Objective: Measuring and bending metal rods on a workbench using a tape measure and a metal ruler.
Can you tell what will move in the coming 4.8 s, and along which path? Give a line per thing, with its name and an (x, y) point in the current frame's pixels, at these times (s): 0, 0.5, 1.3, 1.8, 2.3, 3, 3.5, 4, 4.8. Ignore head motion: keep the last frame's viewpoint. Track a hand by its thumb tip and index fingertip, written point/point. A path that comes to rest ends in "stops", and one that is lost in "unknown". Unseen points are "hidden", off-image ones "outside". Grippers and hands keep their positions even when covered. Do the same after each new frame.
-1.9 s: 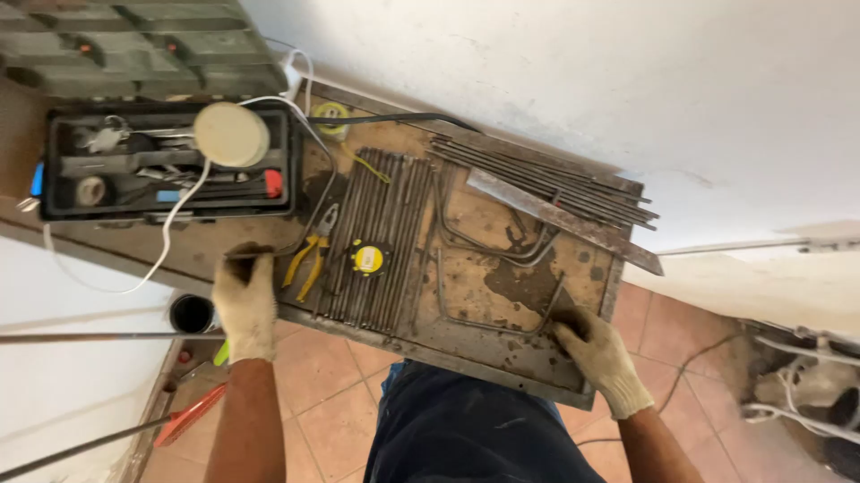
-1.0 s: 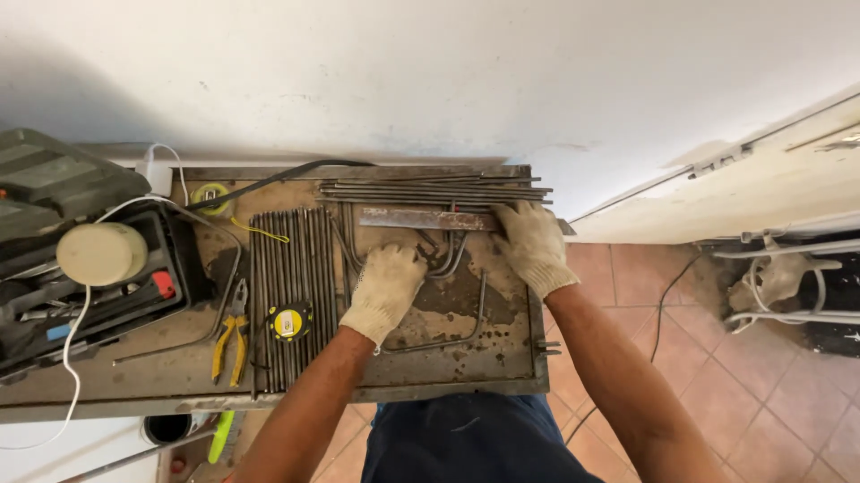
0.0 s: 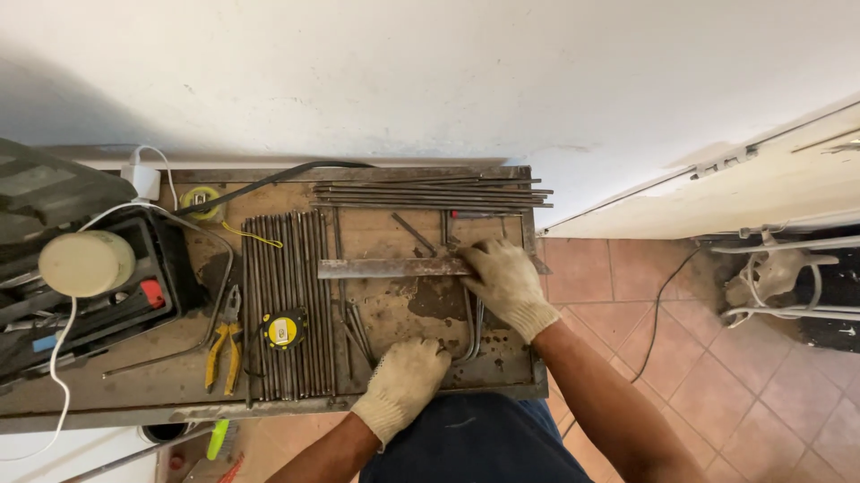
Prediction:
U-shaped metal rod: (419, 368) (424, 364) (424, 364) (424, 364) (424, 364) (424, 364) (424, 368) (444, 362) (549, 364)
straight metal rod: hidden hidden hidden (413, 190) (439, 277) (548, 391) (549, 317) (478, 248) (476, 245)
left hand: (426, 366)/(433, 369) (443, 285)/(435, 270) (421, 207)/(422, 195) (416, 192)/(420, 189) (465, 317)/(464, 301) (513, 416)/(494, 407) (438, 376)/(426, 372) (460, 380)/(446, 376) (552, 369)/(540, 365)
right hand: (464, 281)/(462, 255) (495, 270)/(503, 243) (507, 340)/(513, 321) (509, 340)/(515, 326) (512, 348)/(521, 328) (584, 407)/(586, 388) (597, 349)/(597, 331) (513, 277)/(508, 261) (586, 364)/(573, 359)

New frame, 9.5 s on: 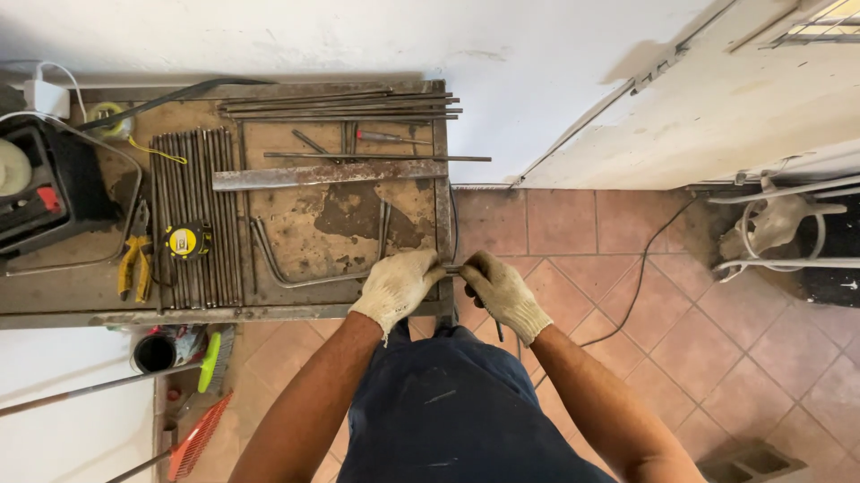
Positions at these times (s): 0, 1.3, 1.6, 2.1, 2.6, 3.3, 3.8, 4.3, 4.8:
left hand: (447, 271)/(432, 275) (442, 271)/(434, 273) (442, 270)/(437, 270) (446, 269)/(435, 276) (449, 268)/(432, 279) (448, 263)/(435, 275) (453, 256)/(437, 273) (424, 272)/(415, 283) (424, 272)/(414, 275)
right hand: (461, 270)/(463, 276) (469, 271)/(471, 278) (473, 267)/(473, 272) (462, 265)/(462, 272) (461, 260)/(461, 272) (457, 262)/(468, 276) (460, 262)/(468, 276) (473, 268)/(475, 259) (379, 198)/(378, 165)

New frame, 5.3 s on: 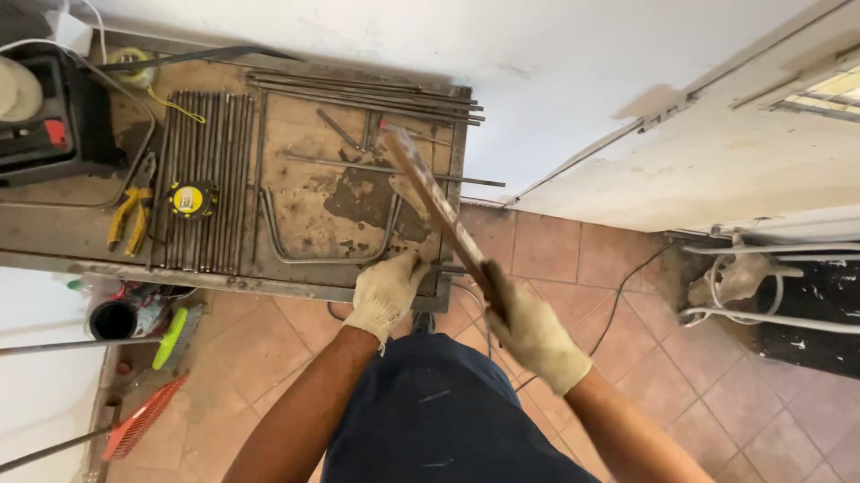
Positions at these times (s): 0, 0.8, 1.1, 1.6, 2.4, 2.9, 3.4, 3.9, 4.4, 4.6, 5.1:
rusty flat metal bar: (447, 219) (497, 255) (511, 252) (509, 256) (446, 257) (421, 265) (474, 264) (473, 279) (482, 270) (499, 250) (510, 270)
left hand: (427, 266)/(413, 273) (427, 271)/(411, 274) (427, 272)/(408, 273) (429, 272)/(409, 275) (426, 277)/(406, 282) (403, 274)/(400, 283) (403, 278)/(389, 287) (402, 276)/(393, 285) (399, 275)/(393, 286) (399, 275)/(392, 285) (413, 276)/(394, 285)
right hand: (485, 314)/(487, 261) (482, 350)/(504, 302) (487, 350)/(515, 307) (474, 355)/(499, 336) (434, 359)/(451, 300) (423, 351)/(427, 298) (455, 360)/(475, 307) (458, 367)/(473, 317) (472, 353)/(483, 318) (474, 352)/(494, 330) (487, 361)/(524, 319)

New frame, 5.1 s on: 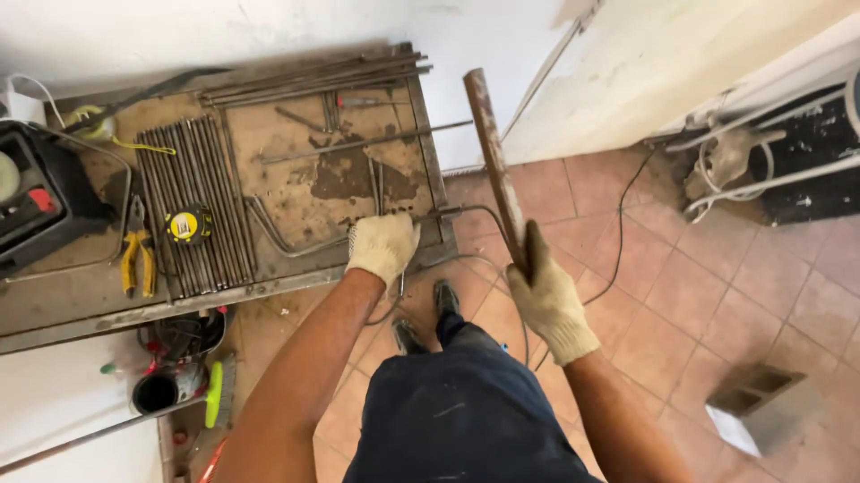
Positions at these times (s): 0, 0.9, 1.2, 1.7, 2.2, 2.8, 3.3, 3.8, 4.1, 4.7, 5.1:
rusty flat metal bar: (501, 181) (351, 136) (354, 131) (352, 127) (352, 127) (340, 122) (256, 96) stops
straight metal rod: (368, 141) hidden hidden hidden hidden hidden (367, 143) (429, 195) (441, 214) (456, 206) (452, 204)
left hand: (416, 227)/(402, 242) (388, 253)/(382, 268) (403, 251)/(393, 276) (415, 249)/(400, 275) (390, 233)/(375, 248) (342, 146)/(334, 121) (252, 111)/(230, 92) (390, 208)/(374, 189) (407, 233)/(403, 224) (427, 220)/(417, 219) (372, 215)/(360, 208)
right hand: (508, 271)/(530, 224) (415, 142)/(402, 121) (425, 146)/(426, 132) (493, 218)/(495, 229) (509, 192)/(506, 197) (460, 148)/(465, 143) (412, 141)/(413, 127) (478, 199)/(479, 187) (493, 207)/(494, 197) (501, 207)/(499, 192) (572, 162)/(574, 143)

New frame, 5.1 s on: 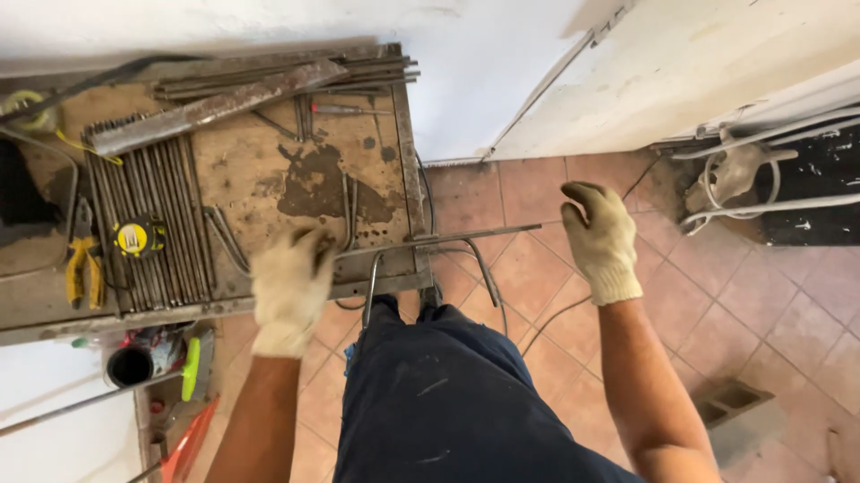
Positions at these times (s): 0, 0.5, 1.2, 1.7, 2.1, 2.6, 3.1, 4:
yellow and black tape measure: (132, 239) (132, 239) (132, 239) (132, 239) (150, 230) (414, 287) (445, 319) (379, 347)
left hand: (339, 248)/(328, 237) (395, 259)/(385, 248) (392, 257)/(384, 247) (388, 257)/(368, 227) (184, 232)/(133, 212) (432, 311)/(416, 256) (456, 333)/(457, 322) (422, 323)/(421, 320)
right hand: (563, 205)/(568, 185) (463, 249)/(465, 232) (464, 247)/(465, 234) (477, 233)/(508, 178) (481, 286)/(489, 186) (404, 322)/(411, 233) (462, 330)/(446, 284) (521, 280)/(518, 278)

